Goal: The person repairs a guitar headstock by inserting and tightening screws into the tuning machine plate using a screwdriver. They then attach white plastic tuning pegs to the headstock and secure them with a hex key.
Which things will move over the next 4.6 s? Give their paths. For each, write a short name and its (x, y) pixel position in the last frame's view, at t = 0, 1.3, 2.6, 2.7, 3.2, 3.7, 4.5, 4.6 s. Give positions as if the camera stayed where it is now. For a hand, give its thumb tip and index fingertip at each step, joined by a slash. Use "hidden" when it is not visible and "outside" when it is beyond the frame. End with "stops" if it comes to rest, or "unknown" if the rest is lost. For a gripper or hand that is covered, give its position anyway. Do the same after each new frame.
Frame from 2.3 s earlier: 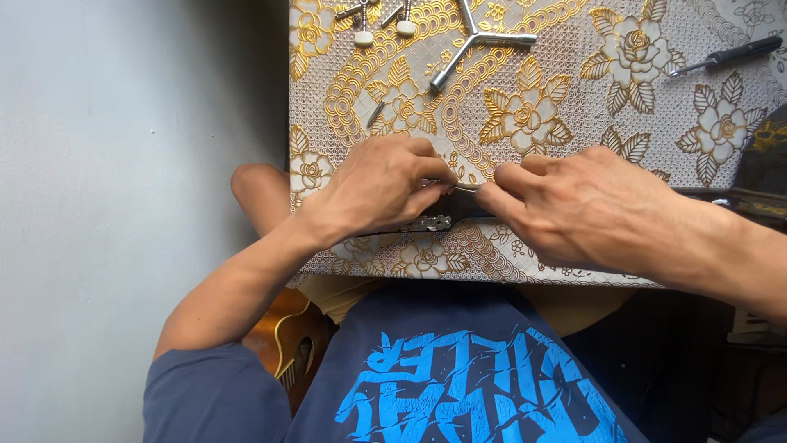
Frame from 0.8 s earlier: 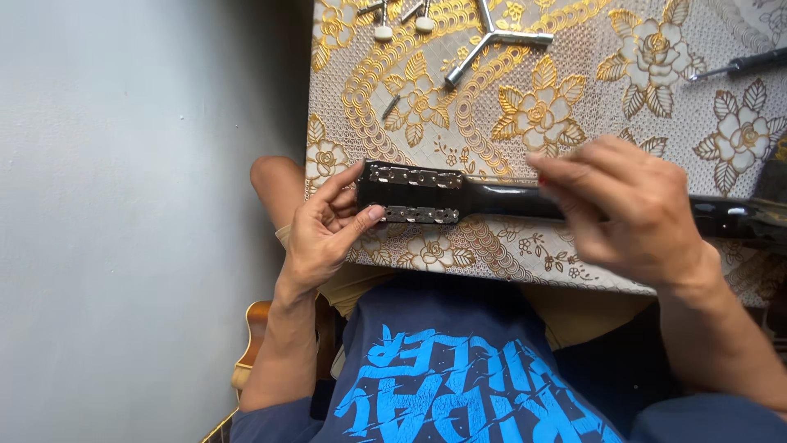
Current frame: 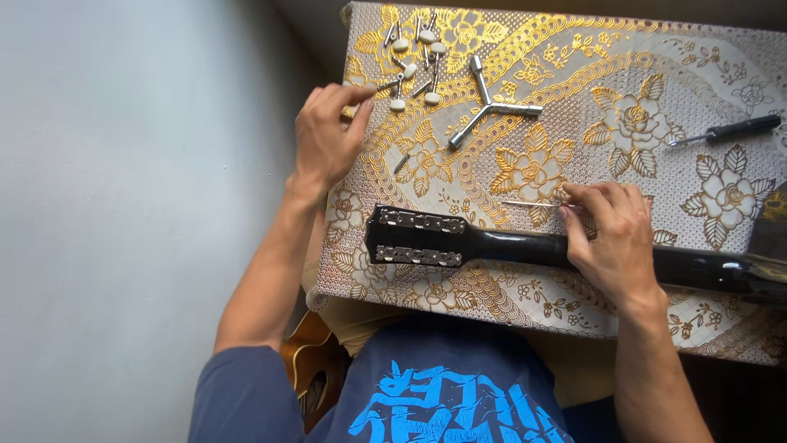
white tuning peg: (398, 78) (372, 276) (374, 266) (374, 266) (379, 268) hidden hidden hidden
black guitar: (498, 245) (449, 236) (517, 245) (517, 244) (484, 243) (480, 239) (490, 240) (490, 243)
left hand: (369, 103)/(374, 94) (378, 276)/(372, 266) (381, 257)/(353, 223) (382, 254)/(359, 219) (386, 249)/(366, 227) (390, 247)/(364, 211) (397, 253)/(387, 243) (394, 258)/(385, 248)
right hand: (560, 213)/(567, 189) (466, 254)/(458, 246) (387, 241)/(389, 236) (388, 241)/(389, 239) (405, 165)/(399, 161) (418, 182)/(418, 177) (397, 258)/(394, 259) (395, 260)/(395, 263)

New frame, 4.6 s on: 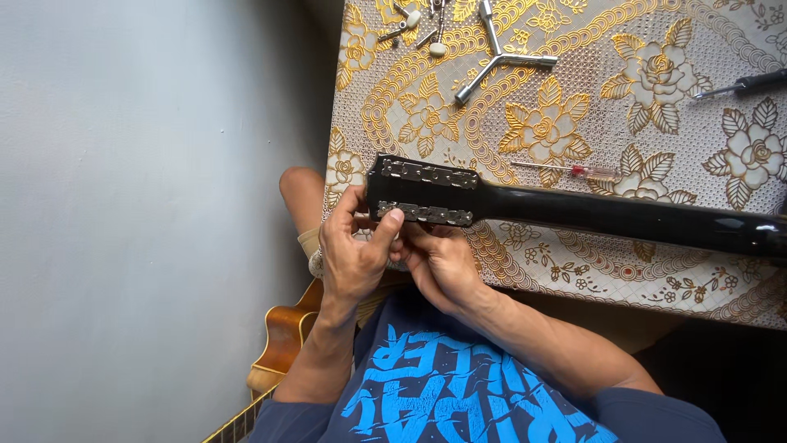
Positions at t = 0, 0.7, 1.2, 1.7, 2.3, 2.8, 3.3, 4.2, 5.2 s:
small tuner gear: (395, 43) (395, 43) (395, 43) (395, 43) (395, 43) (415, 78) (443, 125) hidden (474, 150)
right hand: (400, 220)/(401, 224) (396, 224)/(390, 214) (399, 235)/(393, 215) (402, 246)/(393, 227) (428, 80)/(432, 86) (397, 42)/(403, 51) (449, 127)/(447, 128) (462, 150)/(470, 150) (487, 151)/(483, 145)

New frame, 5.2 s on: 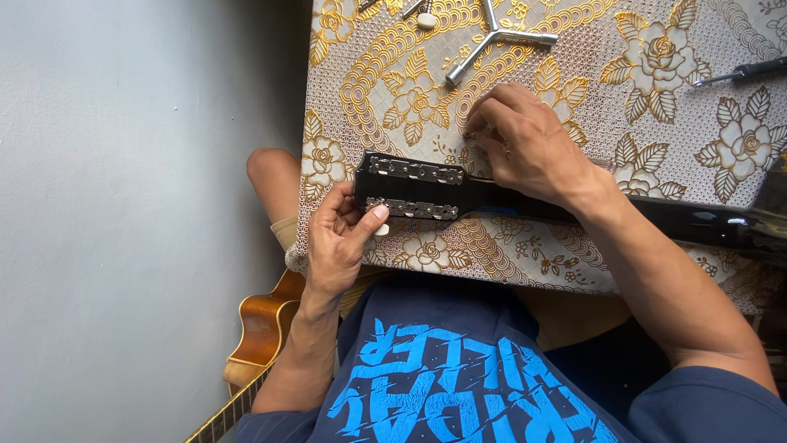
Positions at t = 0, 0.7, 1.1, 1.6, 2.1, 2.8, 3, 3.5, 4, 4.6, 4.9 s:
small tuner gear: (467, 135) (469, 150) (387, 203) (378, 206) (376, 206) (376, 206) (376, 206) (378, 206) hidden hidden hidden
black guitar: (488, 197) (485, 195) (500, 198) (493, 198) (494, 199) (496, 199) (498, 199) (500, 198) (489, 197) (520, 203) (508, 203)
right hand: (481, 137)/(477, 130) (472, 153)/(471, 143) (391, 207)/(390, 214) (387, 211)/(387, 218) (390, 206)/(389, 210) (386, 204)/(390, 205) (389, 213)/(390, 212) (390, 207)/(389, 210) (476, 127)/(476, 127) (397, 217)/(395, 214) (386, 211)/(390, 214)

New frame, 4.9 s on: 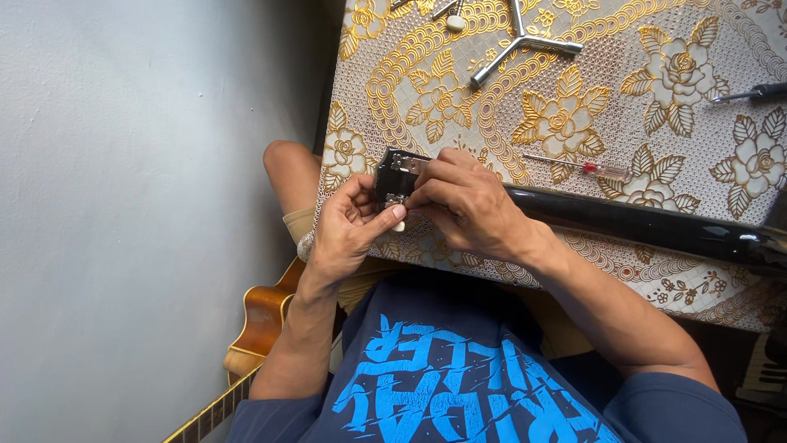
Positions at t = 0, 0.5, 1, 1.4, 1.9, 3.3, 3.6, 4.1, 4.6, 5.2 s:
black handled screwdriver: (757, 92) (757, 92) (757, 92) (757, 92) (757, 92) (454, 215) (450, 213) (413, 215) (407, 220) (402, 226)
black guitar: (529, 203) (526, 202) (537, 203) (538, 203) (512, 200) (505, 196) (506, 195) (457, 182) (429, 176) (431, 180)
right hand: (409, 203)/(413, 206) (408, 197)/(413, 202) (414, 206)/(418, 204) (411, 205)/(415, 204) (777, 112)/(775, 41) (479, 228)/(477, 225) (472, 223)/(470, 221) (409, 241)/(420, 224) (420, 251)/(423, 213) (400, 235)/(458, 231)

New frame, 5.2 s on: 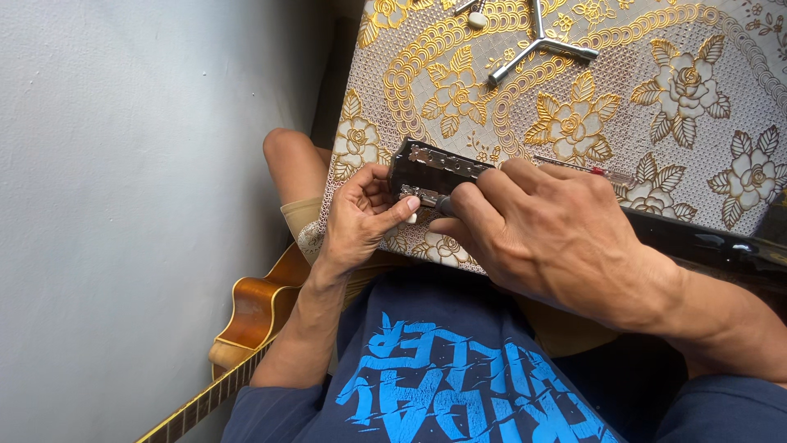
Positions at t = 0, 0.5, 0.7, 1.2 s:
right hand: (428, 221)/(490, 219) (465, 219)/(452, 204) (420, 239)/(497, 223) (422, 232)/(466, 222)

